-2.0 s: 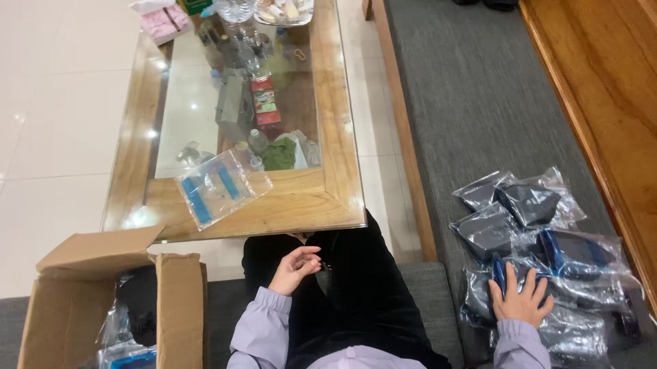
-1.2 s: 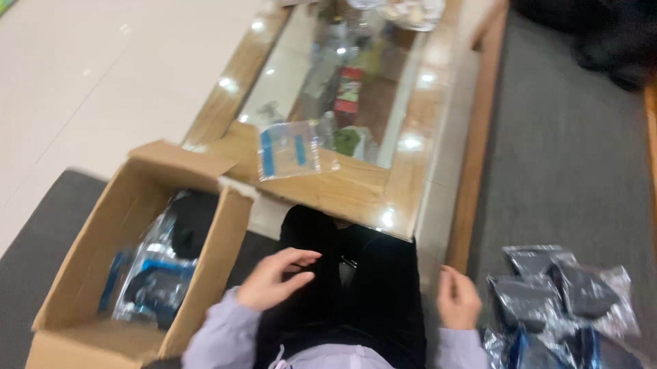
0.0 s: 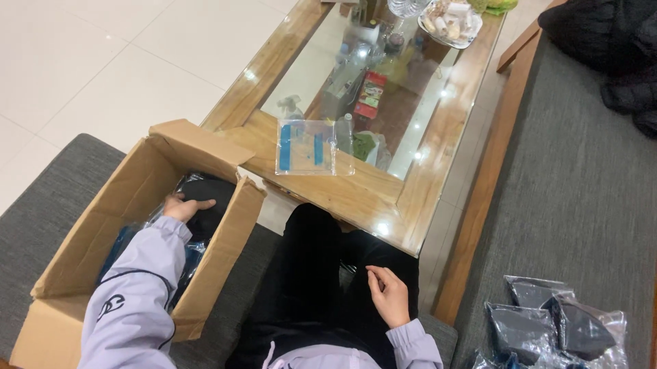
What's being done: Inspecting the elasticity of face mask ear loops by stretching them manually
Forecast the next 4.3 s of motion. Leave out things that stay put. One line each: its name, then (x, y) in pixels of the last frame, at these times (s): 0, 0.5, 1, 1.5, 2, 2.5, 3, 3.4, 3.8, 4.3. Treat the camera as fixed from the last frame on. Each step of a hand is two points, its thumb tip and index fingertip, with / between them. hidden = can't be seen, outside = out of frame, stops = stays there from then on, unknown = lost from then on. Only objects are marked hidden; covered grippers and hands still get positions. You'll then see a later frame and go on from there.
stack of black face masks: (207, 203) (165, 159) (384, 219) (386, 211) (395, 203) (352, 219) (346, 214) (341, 213) (324, 215) (323, 219)
black face mask: hidden hidden hidden hidden hidden hidden hidden (360, 209) (400, 205) (407, 210)
left hand: (214, 201)/(183, 197) (166, 171)/(141, 177) (384, 230)/(400, 214) (392, 227)/(402, 198) (384, 243)/(380, 232) (364, 233)/(356, 223) (364, 229)/(355, 222) (361, 229)/(354, 218) (340, 229)/(335, 220) (337, 235)/(333, 222)
right hand: (370, 274)/(365, 269) (370, 270)/(364, 265) (397, 237)/(412, 204) (399, 227)/(403, 209) (401, 217)/(416, 202) (370, 229)/(382, 208) (374, 234)/(377, 219) (374, 233)/(371, 225) (407, 225)/(406, 225) (407, 225)/(423, 213)

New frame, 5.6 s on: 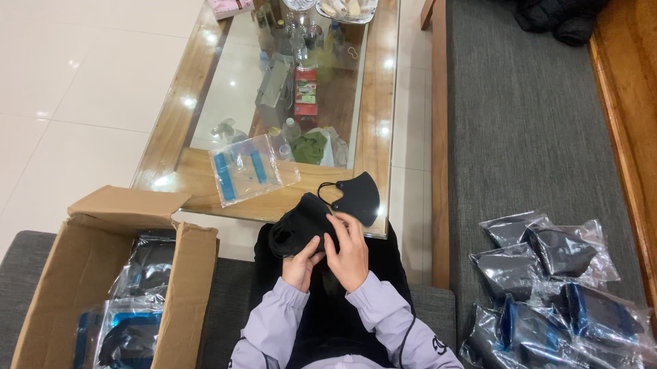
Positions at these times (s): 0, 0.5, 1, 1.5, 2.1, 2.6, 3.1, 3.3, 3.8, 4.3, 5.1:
black face mask: hidden (311, 216) (359, 195) stops
right hand: (328, 234)/(328, 214) (328, 233)/(325, 227) (373, 211)/(374, 209) (371, 212)/(382, 201) (326, 237)/(333, 209) (331, 233)/(334, 210) (332, 233)/(332, 215) (332, 233)/(334, 215) (334, 232)/(332, 215) (335, 229)/(339, 210) (329, 234)/(324, 227)

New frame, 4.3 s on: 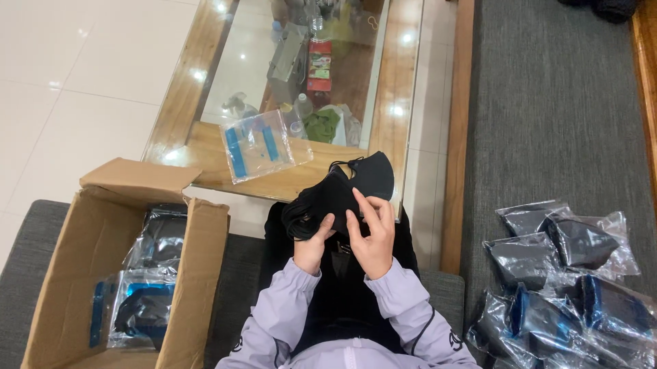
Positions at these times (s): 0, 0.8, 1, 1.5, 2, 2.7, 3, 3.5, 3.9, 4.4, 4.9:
stack of black face masks: (319, 207) (311, 203) (312, 206) (310, 203) (308, 202) (323, 207) (330, 197) (323, 190) (316, 185) (296, 193) (297, 193)
black face mask: hidden (327, 191) (331, 192) (373, 172) (367, 173) (373, 169) (373, 169) (373, 169) (373, 169) hidden hidden
black face mask: hidden hidden hidden hidden hidden hidden hidden hidden (334, 166) (365, 164) (370, 169)
left hand: (336, 214)/(323, 204) (331, 211)/(322, 201) (336, 217)/(324, 203) (326, 215)/(308, 205) (326, 211)/(302, 205) (337, 223)/(329, 207) (342, 211)/(336, 200) (340, 203)/(331, 195) (341, 196)/(315, 192) (310, 199)/(298, 196) (313, 195)/(293, 192)
right hand: (351, 210)/(355, 190) (343, 214)/(339, 207) (348, 213)/(345, 206) (386, 187)/(386, 185) (381, 187)/(392, 175) (354, 203)/(358, 181) (348, 204)/(363, 172) (354, 192)/(356, 192) (348, 196)/(346, 190) (375, 185)/(377, 183) (380, 186)/(389, 179)

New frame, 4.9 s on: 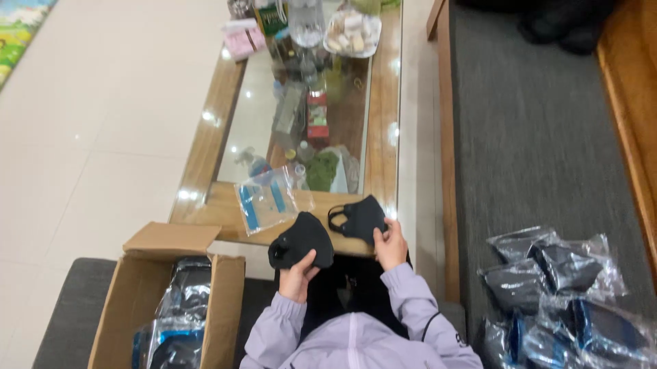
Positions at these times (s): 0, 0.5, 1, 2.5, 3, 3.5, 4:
stack of black face masks: (303, 243) (309, 243) (322, 246) (313, 249) (297, 249) (303, 249) (316, 250)
black face mask: hidden hidden hidden (325, 242) (362, 219) stops
left hand: (317, 245)/(299, 241) (323, 253)/(313, 242) (333, 255)/(326, 243) (330, 257)/(322, 249) (310, 254)/(301, 252) (316, 250)/(293, 255) (328, 261)/(319, 250)
right hand: (377, 229)/(385, 222) (367, 235)/(375, 218) (356, 236)/(354, 222) (340, 258)/(338, 254) (373, 238)/(373, 234) (379, 241)/(390, 228) (365, 238)/(366, 227)

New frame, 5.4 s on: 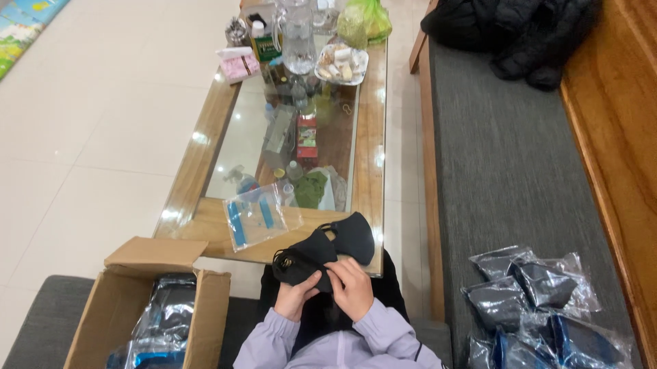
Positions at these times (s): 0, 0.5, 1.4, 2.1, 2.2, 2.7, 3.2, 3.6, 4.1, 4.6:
stack of black face masks: (303, 263) (291, 263) (292, 261) (309, 264) (312, 265) (317, 270) (317, 277) (306, 266) (304, 266) (280, 259)
black face mask: (316, 252) (346, 236) (348, 234) (351, 234) (351, 234) (351, 234) (351, 234) (351, 234) (351, 234) hidden
black face mask: hidden hidden hidden hidden hidden hidden hidden hidden (316, 260) (356, 233)
left hand: (320, 273)/(314, 265) (306, 270)/(292, 265) (305, 272)/(298, 261) (318, 270)/(312, 259) (321, 272)/(315, 260) (326, 284)/(319, 270) (330, 285)/(321, 273) (319, 275)/(312, 265) (320, 277)/(315, 267) (294, 265)/(280, 261)
right hand: (329, 269)/(326, 266) (353, 252)/(354, 249) (344, 256)/(347, 233) (342, 253)/(345, 232) (334, 258)/(340, 235) (334, 263)/(341, 236) (337, 260)/(338, 254) (330, 271)/(331, 262) (334, 272)/(333, 266) (368, 250)/(369, 248)

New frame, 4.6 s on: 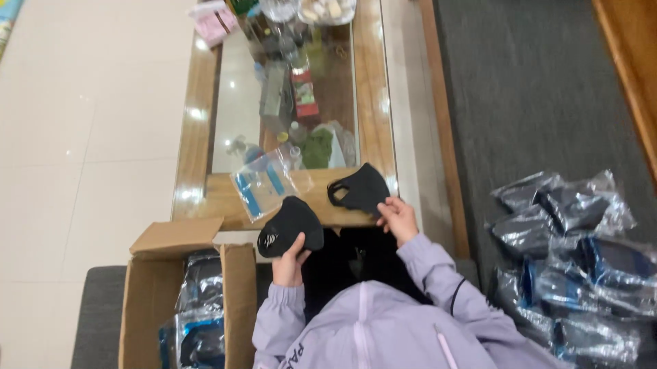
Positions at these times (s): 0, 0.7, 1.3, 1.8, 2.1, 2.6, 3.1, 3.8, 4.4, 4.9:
stack of black face masks: (292, 228) (308, 232) (321, 230) (327, 234) (335, 242) (332, 247) (316, 237) (306, 234) (311, 234) (319, 231)
black face mask: hidden hidden hidden hidden hidden hidden (328, 224) (366, 192) (362, 192) (360, 192)
left hand: (306, 231)/(293, 229) (319, 241)/(306, 231) (330, 236)/(321, 227) (340, 246)/(334, 233) (347, 253)/(339, 237) (345, 253)/(338, 238) (336, 244)/(325, 232) (321, 238)/(309, 238) (324, 243)/(313, 233) (331, 241)/(321, 231)
right hand: (380, 205)/(382, 202) (376, 208)/(381, 193) (367, 210)/(367, 200) (347, 231)/(352, 201) (352, 225)/(347, 207) (350, 229)/(348, 223) (345, 239)/(342, 234) (379, 206)/(382, 201) (370, 210)/(374, 194) (368, 209)/(370, 197)

